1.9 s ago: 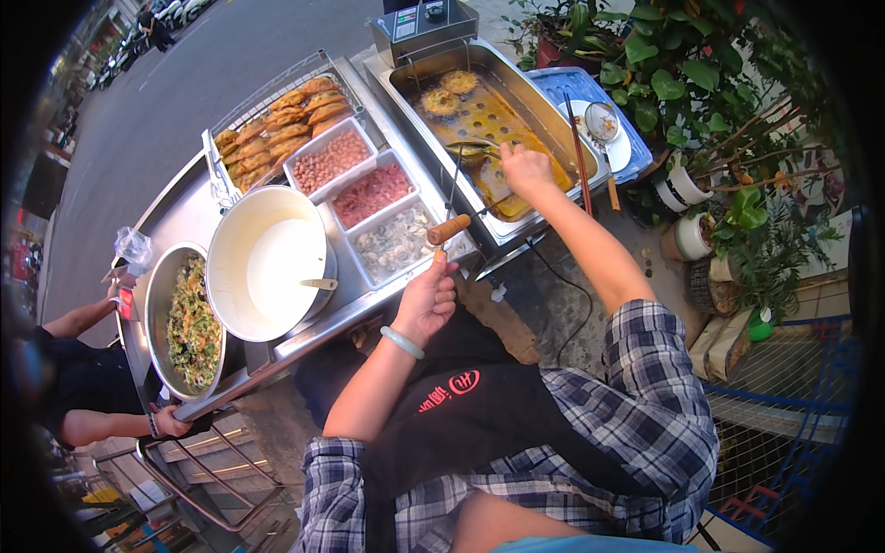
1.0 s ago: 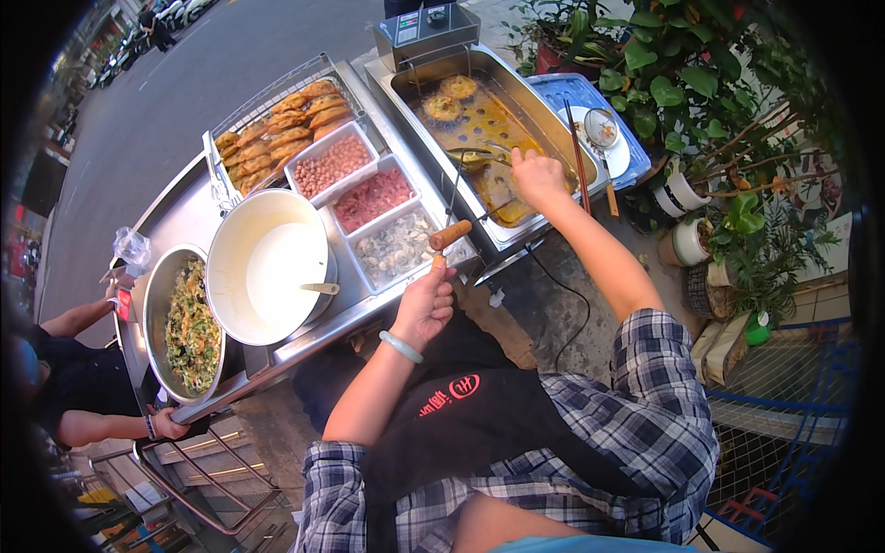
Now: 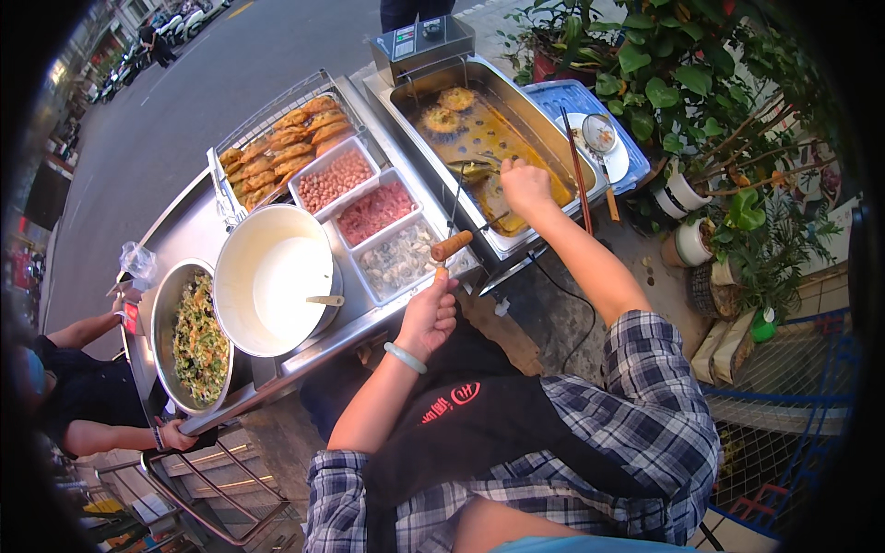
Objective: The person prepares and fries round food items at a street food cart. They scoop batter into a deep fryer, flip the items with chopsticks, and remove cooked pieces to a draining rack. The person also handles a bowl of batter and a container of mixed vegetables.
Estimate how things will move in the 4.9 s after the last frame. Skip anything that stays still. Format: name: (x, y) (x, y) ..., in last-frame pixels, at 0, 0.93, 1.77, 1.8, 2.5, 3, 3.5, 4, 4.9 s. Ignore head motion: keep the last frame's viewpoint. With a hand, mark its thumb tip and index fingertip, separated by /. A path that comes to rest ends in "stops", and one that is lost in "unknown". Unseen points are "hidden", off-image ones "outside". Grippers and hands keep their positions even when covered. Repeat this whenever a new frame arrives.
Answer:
wooden-handled fritter ladle: (455, 206) (458, 206) (459, 207) (460, 207) (455, 205) (454, 204) (453, 204) (448, 197) (427, 187)
metal tongs: (491, 165) (481, 157) (493, 158) (492, 159) (501, 164) (502, 166) (502, 164) (490, 145) (514, 184)
pale round fritter: (472, 173) (474, 169) (474, 169) (475, 170) (469, 171) (471, 173) (474, 175) (473, 170) (495, 123)
left hand: (440, 267)/(453, 283) (445, 270)/(459, 286) (443, 268)/(457, 284) (443, 268)/(457, 284) (441, 266)/(455, 281) (441, 267)/(455, 283) (439, 267)/(454, 281) (434, 266)/(448, 277) (411, 261)/(421, 270)
right hand: (512, 181)/(511, 168) (504, 171)/(496, 153) (516, 176)/(505, 154) (517, 176)/(507, 155) (524, 179)/(520, 162) (519, 179)/(519, 168) (518, 175)/(518, 165) (510, 166)/(507, 149) (534, 192)/(535, 191)

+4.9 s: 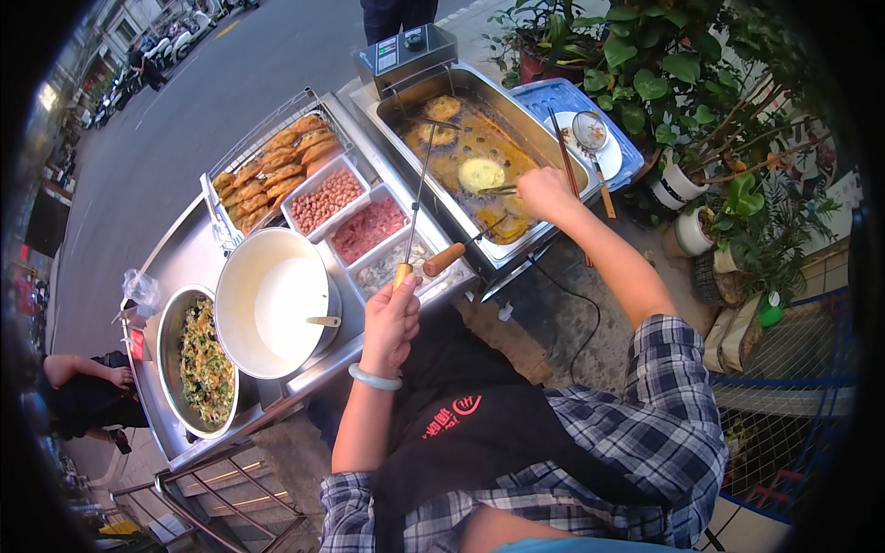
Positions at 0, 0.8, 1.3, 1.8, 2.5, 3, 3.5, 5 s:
wooden-handled fritter ladle: (419, 200) (433, 206) (439, 198) (445, 191) (443, 186) (435, 178) stops
metal tongs: (507, 189) (542, 178) (568, 192) (550, 202) (549, 211) (542, 218) (535, 189) (581, 161)
left hand: (408, 276)/(419, 284) (402, 289)/(386, 267) (385, 231)/(393, 219) (415, 204)/(414, 207) (407, 202)/(406, 199) (407, 184)/(398, 183) (405, 188)/(399, 168) (384, 414)/(382, 410)
right hand: (528, 196)/(529, 195) (550, 187)/(559, 178) (581, 210)/(590, 201) (564, 220)/(573, 207) (557, 228)/(566, 222) (549, 232)/(559, 220) (538, 201)/(549, 189) (341, 144)/(355, 125)

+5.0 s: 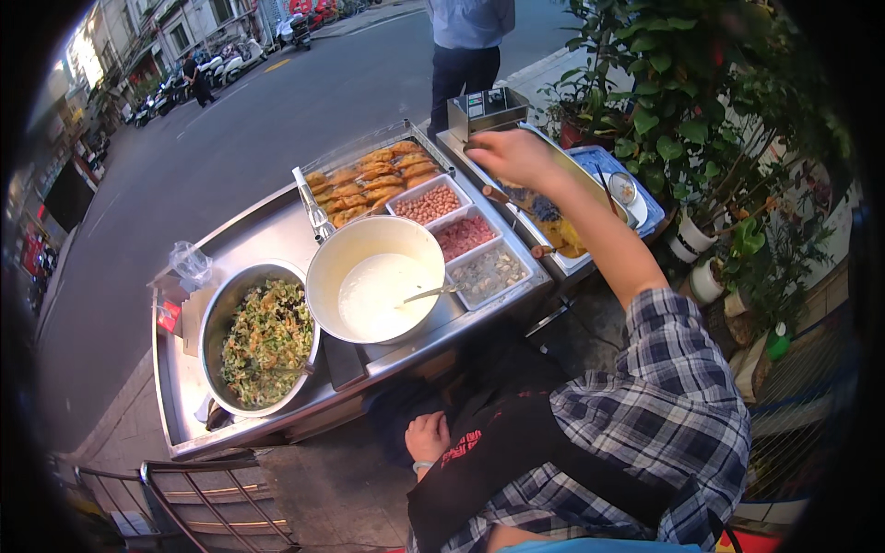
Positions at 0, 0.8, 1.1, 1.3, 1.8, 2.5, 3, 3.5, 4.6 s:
pair of long wooden chopsticks: (608, 196) (616, 225) (619, 221) (628, 204) (575, 193) (550, 189) (533, 190) (534, 204) (538, 183)
right hand: (472, 155)/(477, 145) (623, 271)/(616, 229) (615, 250)/(616, 228) (633, 216)/(632, 209) (586, 188)/(583, 191) (556, 184)/(552, 187) (538, 193)/(538, 191) (539, 223)/(540, 220) (552, 210)/(546, 200)

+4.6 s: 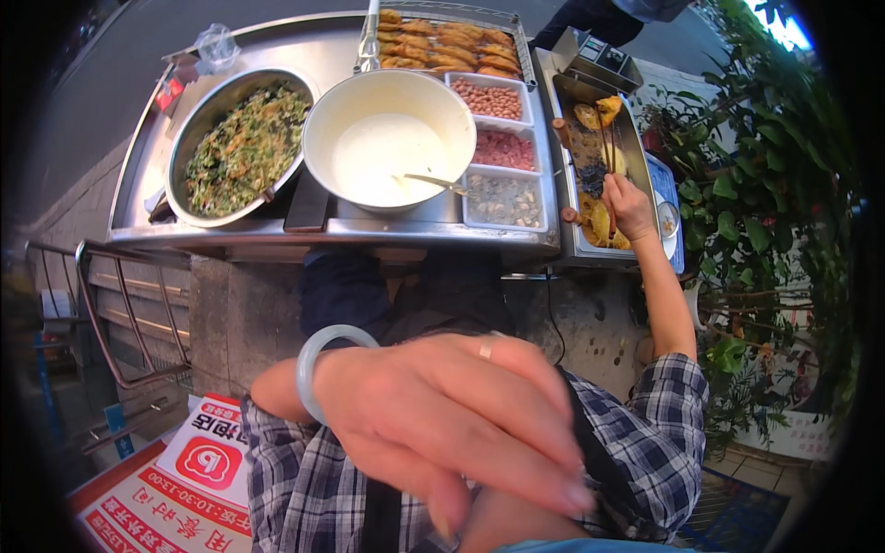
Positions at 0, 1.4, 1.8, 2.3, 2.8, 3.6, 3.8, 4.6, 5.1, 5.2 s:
pair of long wooden chopsticks: (610, 155) (605, 172) (607, 175) (606, 174) (607, 171) (610, 168) (607, 167) (574, 74) (457, 16) (457, 17)
golden round fritter: (608, 109) (599, 112) (603, 115) (607, 113) (608, 109) (606, 107) (605, 102) (551, 5) outside outside
left hand: (430, 522)/(538, 485) outside outside (409, 526)/(434, 513) (364, 323)/(366, 319) (361, 297)/(354, 297) stops
right hand: (605, 188)/(607, 175) (601, 189)/(602, 177) (602, 189)/(604, 178) (602, 192)/(603, 183) (601, 196)/(604, 185) (605, 194)/(607, 183) (603, 192)/(606, 182) (574, 112)/(580, 102) (454, 20)/(457, 17) (456, 21)/(458, 19)

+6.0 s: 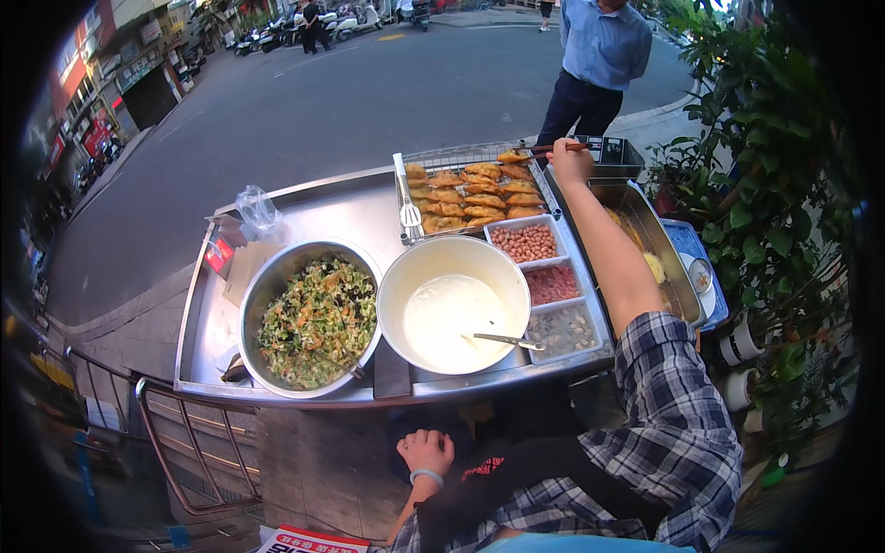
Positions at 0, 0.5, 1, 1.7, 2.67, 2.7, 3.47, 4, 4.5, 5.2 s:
pair of long wooden chopsticks: (546, 148) (574, 138) (675, 236) (634, 242) (619, 265) (619, 265) (615, 258) (637, 241) (668, 276) (646, 333)
right hand: (559, 139)/(553, 148) (587, 118)/(584, 124) (692, 211)/(684, 221) (642, 239)/(638, 239) (612, 286)/(614, 282) (613, 287)/(615, 283) (612, 277)/(611, 271) (644, 239)/(640, 238) (679, 279)/(674, 274) (642, 353)/(646, 344)

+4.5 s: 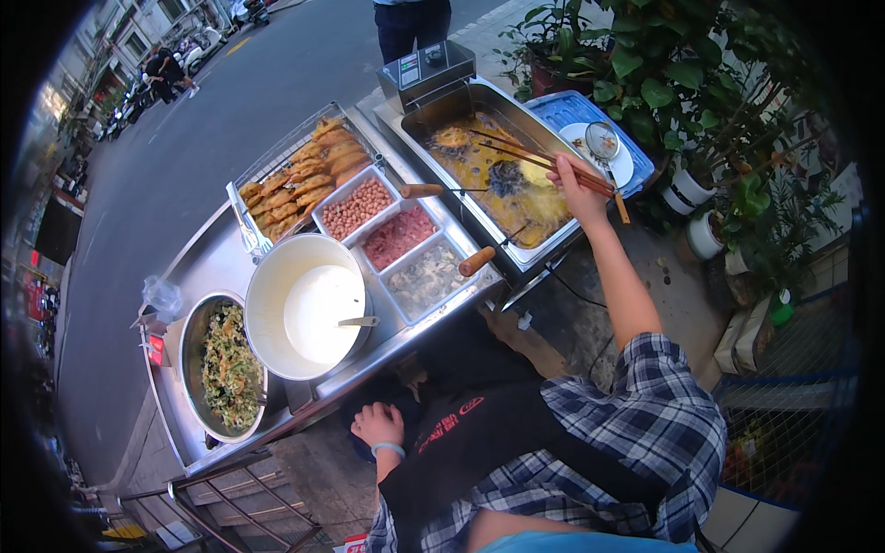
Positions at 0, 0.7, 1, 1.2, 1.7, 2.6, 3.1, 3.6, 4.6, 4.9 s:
pair of long wooden chopsticks: (545, 162) (544, 237) (535, 261) (535, 257) (535, 250) (530, 245) (526, 248) (536, 264) (546, 271) (549, 276)
left hand: (391, 406)/(385, 410) (399, 406)/(392, 405) (403, 403)/(397, 402) (403, 403)/(398, 404) (406, 400)/(399, 401) (460, 378)/(454, 381) (457, 378)/(457, 389) (423, 379)/(431, 385) (417, 383)/(424, 387) (415, 387)/(422, 390)
right hand: (559, 160)/(554, 156) (550, 261)/(549, 250) (540, 292)/(538, 278) (538, 294)/(537, 277) (539, 288)/(538, 270) (538, 276)/(536, 258) (536, 280)/(536, 262) (540, 289)/(544, 274) (558, 300)/(561, 287) (558, 302)/(562, 290)

